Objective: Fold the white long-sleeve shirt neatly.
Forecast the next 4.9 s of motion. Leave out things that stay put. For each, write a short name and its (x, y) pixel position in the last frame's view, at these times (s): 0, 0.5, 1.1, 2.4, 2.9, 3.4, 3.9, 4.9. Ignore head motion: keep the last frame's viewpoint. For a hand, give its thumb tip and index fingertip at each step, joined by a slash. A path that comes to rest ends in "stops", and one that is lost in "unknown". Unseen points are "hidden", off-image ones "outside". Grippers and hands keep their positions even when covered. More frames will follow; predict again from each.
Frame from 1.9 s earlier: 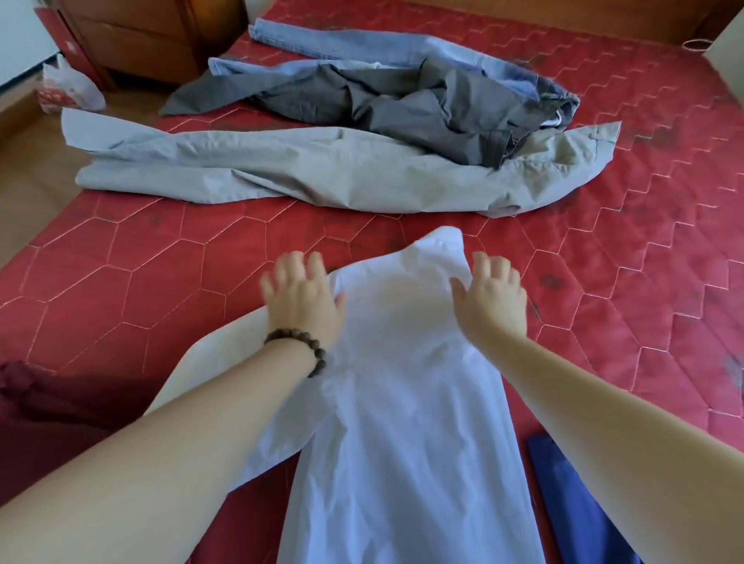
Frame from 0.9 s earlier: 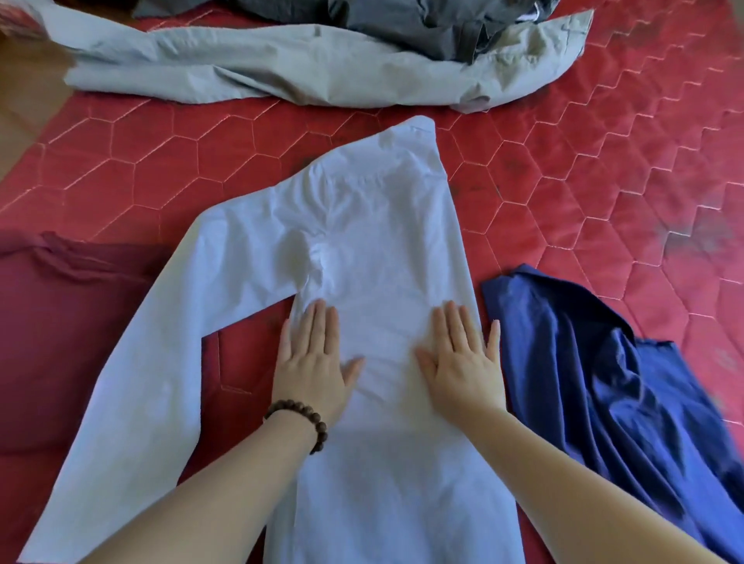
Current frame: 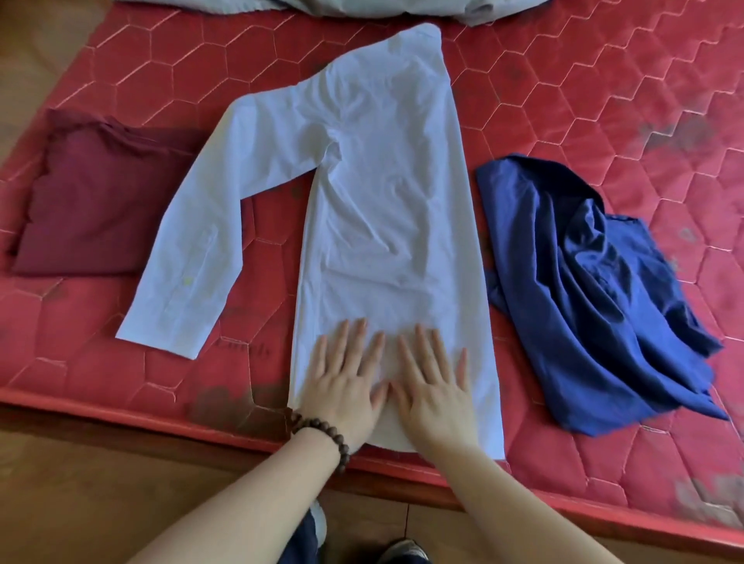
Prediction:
white long-sleeve shirt: (384, 238) (381, 236) (370, 196) (373, 148) (399, 202) (398, 207) (400, 192) (405, 242)
left hand: (385, 377)/(377, 330) (348, 400)/(345, 364) (195, 264)/(141, 255) (310, 67)/(259, 46) (362, 159)/(330, 107) (340, 156)/(343, 113) (341, 143)/(345, 114) (463, 161)/(453, 122)
right hand: (398, 379)/(407, 335) (424, 390)/(432, 365) (250, 247)/(234, 209) outside (597, 33)/(589, 46) (510, 113)/(541, 81) (395, 91)/(409, 88) (544, 134)/(600, 112)

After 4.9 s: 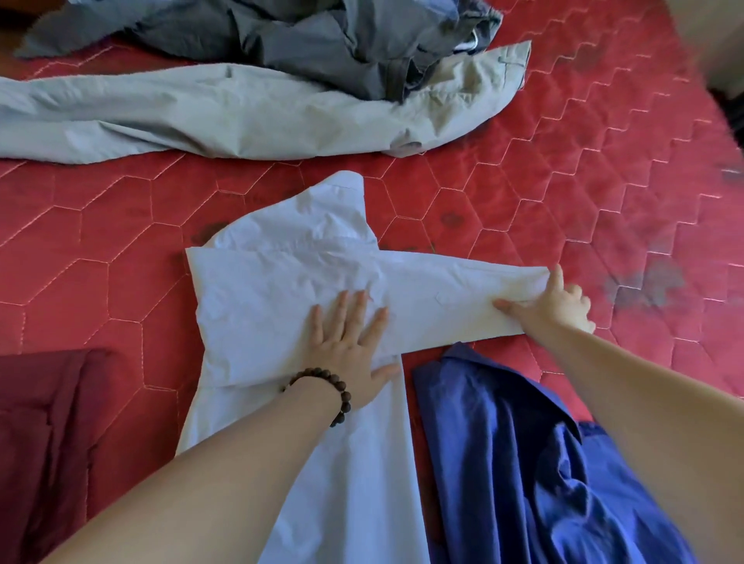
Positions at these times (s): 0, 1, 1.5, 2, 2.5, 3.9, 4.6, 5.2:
white long-sleeve shirt: (337, 436) (297, 390) (290, 384) (305, 392) (300, 448) (263, 485) (283, 400) (300, 374)
left hand: (396, 357)/(381, 301) (243, 299)/(242, 303) (240, 309)/(219, 265) (270, 319)/(252, 278) (261, 512)/(252, 449) outside (152, 470)/(151, 454) (245, 476)/(243, 424)
right hand: (496, 300)/(558, 270) (318, 330)/(317, 286) (310, 312)/(319, 273) (316, 302)/(330, 266) (336, 486)/(347, 430) outside (399, 436)/(415, 422) (374, 479)/(399, 422)

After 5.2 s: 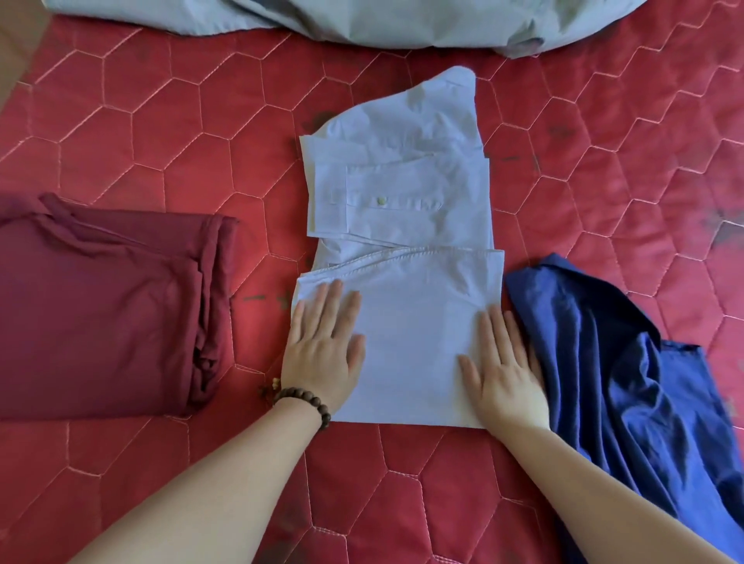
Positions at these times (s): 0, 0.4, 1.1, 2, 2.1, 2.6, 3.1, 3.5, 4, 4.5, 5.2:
white long-sleeve shirt: (405, 262) (399, 261) (399, 255) (397, 251) (403, 239) (408, 243) (407, 246) (404, 244) (394, 250) (400, 252) (396, 237)
left hand: (356, 337)/(351, 298) (345, 320)/(361, 284) (279, 327)/(339, 305) (315, 242)/(319, 247) (314, 220)/(312, 240) (313, 310)/(306, 309) (295, 303)/(294, 305) (348, 282)/(359, 273) (358, 289)/(351, 248) (324, 162)/(321, 166) (366, 206)/(362, 171)
right hand: (464, 355)/(486, 316) (437, 313)/(428, 279) (499, 339)/(459, 311) (486, 261)/(490, 275) (497, 247)/(505, 265) (493, 295)/(501, 295) (498, 306)/(486, 324) (442, 284)/(445, 261) (421, 236)/(424, 200) (481, 163)/(483, 167) (422, 207)/(433, 171)

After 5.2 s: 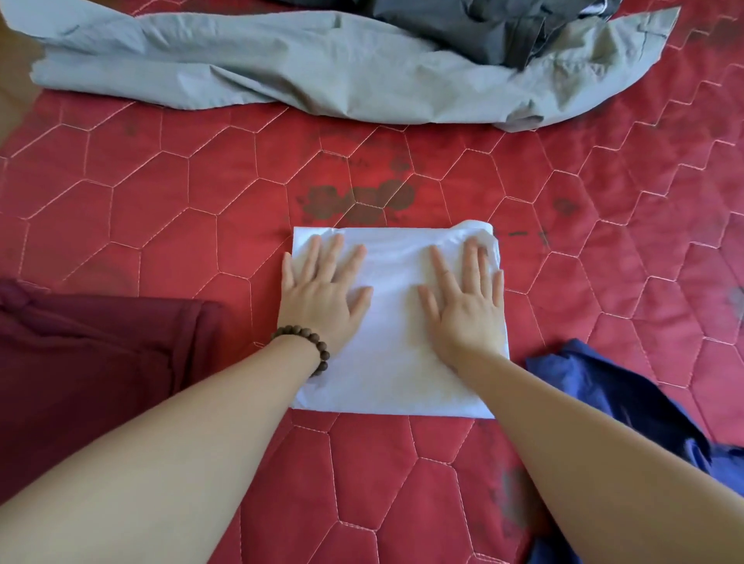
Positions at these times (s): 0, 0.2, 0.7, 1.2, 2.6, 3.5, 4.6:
white long-sleeve shirt: (398, 320) (393, 319) (403, 321) (389, 316) (382, 375) (391, 406) (382, 423)
left hand: (364, 286)/(360, 247) (327, 285)/(325, 250) (382, 370)/(391, 332) (467, 408)/(474, 382) (331, 306)/(303, 262) (319, 386)/(285, 376) (386, 424)/(356, 353)
right hand: (426, 287)/(437, 248) (438, 285)/(444, 247) (468, 314)/(441, 275) (518, 303)/(463, 273) (428, 381)/(476, 310) (470, 371)/(501, 362) (407, 329)/(392, 331)

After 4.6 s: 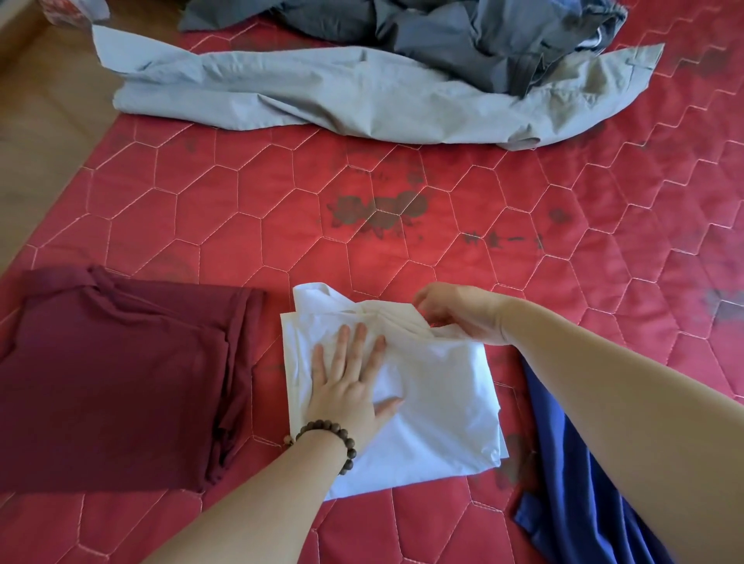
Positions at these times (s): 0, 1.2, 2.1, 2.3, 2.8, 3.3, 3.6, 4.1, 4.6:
white long-sleeve shirt: (398, 390) (399, 384) (396, 388) (397, 388) (398, 390) (394, 393) (399, 397) (387, 427) (152, 375)
left hand: (401, 393)/(377, 333) (304, 386)/(298, 407) (316, 443)/(303, 462) (319, 440)/(302, 457) (370, 381)/(360, 333) (343, 378)/(334, 333) (336, 417)/(331, 380) (262, 436)/(274, 379) outside
right hand: (420, 314)/(407, 315) (455, 353)/(470, 360) (469, 363)/(481, 384) (476, 366)/(484, 387) (389, 394)/(385, 353) (428, 380)/(445, 334) (447, 402)/(470, 343) (464, 441)/(451, 392) (187, 384)/(170, 329)

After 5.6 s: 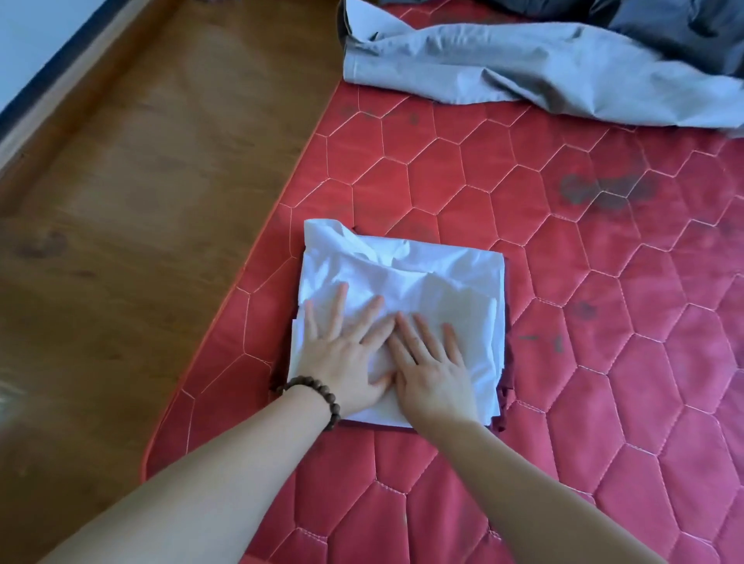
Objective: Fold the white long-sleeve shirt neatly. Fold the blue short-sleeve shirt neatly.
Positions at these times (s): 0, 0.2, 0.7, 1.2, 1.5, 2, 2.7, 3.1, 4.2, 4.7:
left hand: (393, 373)/(389, 315) (391, 374)/(381, 307) (370, 286)/(371, 259) (366, 295)/(366, 263) (388, 392)/(387, 339) (413, 392)/(402, 339) outside outside outside outside
right hand: (400, 369)/(391, 333) (421, 352)/(437, 312) (403, 301)/(400, 267) (466, 313)/(481, 282) (407, 382)/(417, 338) (498, 383)/(507, 336) outside outside outside outside

